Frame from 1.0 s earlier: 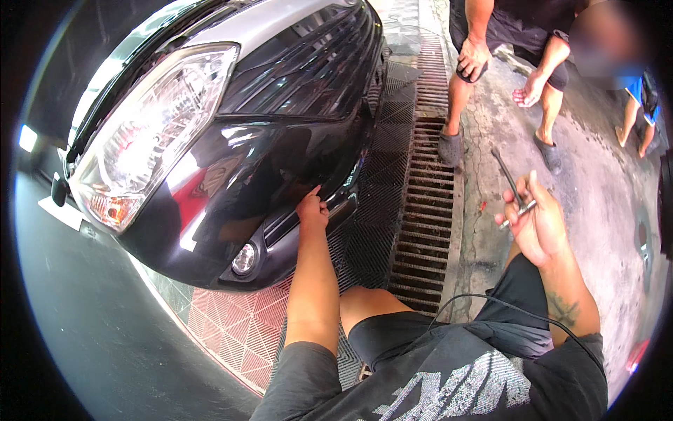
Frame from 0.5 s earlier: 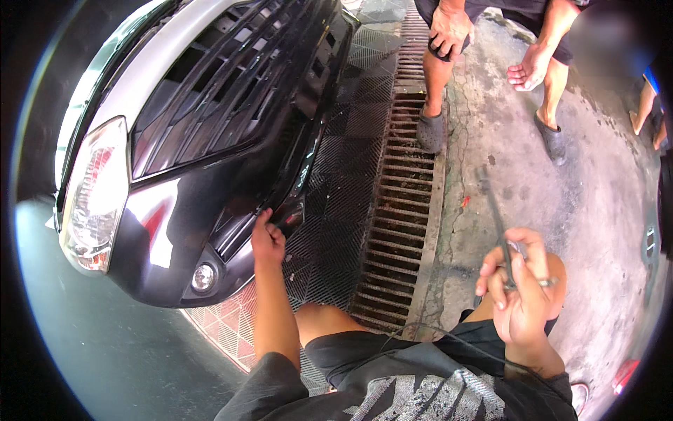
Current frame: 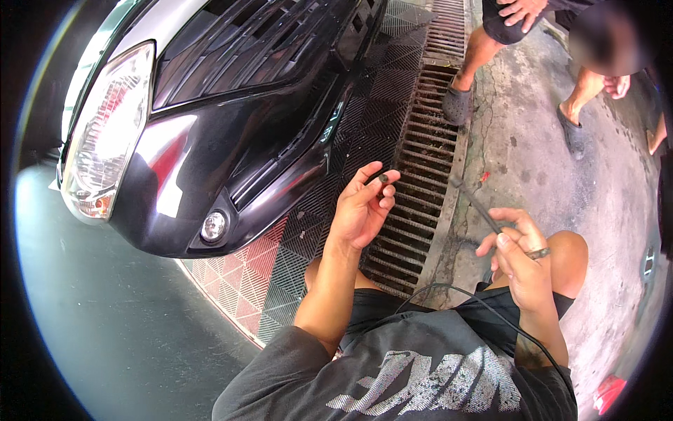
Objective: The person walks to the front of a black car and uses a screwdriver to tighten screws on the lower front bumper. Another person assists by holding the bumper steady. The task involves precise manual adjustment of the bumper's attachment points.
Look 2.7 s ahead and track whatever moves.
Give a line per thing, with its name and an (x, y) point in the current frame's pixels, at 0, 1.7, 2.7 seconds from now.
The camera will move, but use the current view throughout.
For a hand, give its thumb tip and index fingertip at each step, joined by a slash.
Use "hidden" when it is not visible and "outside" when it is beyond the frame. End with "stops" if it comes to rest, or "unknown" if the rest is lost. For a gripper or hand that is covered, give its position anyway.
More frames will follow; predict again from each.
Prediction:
metal T-handle socket driver: (491, 221) (425, 251) (502, 62)
small dark socket bit with screw: (384, 180) (375, 228) (472, 30)
left hand: (378, 179)/(380, 165) (357, 233)/(383, 217) outside
right hand: (500, 236)/(492, 213) (444, 260)/(433, 249) (517, 77)/(505, 67)

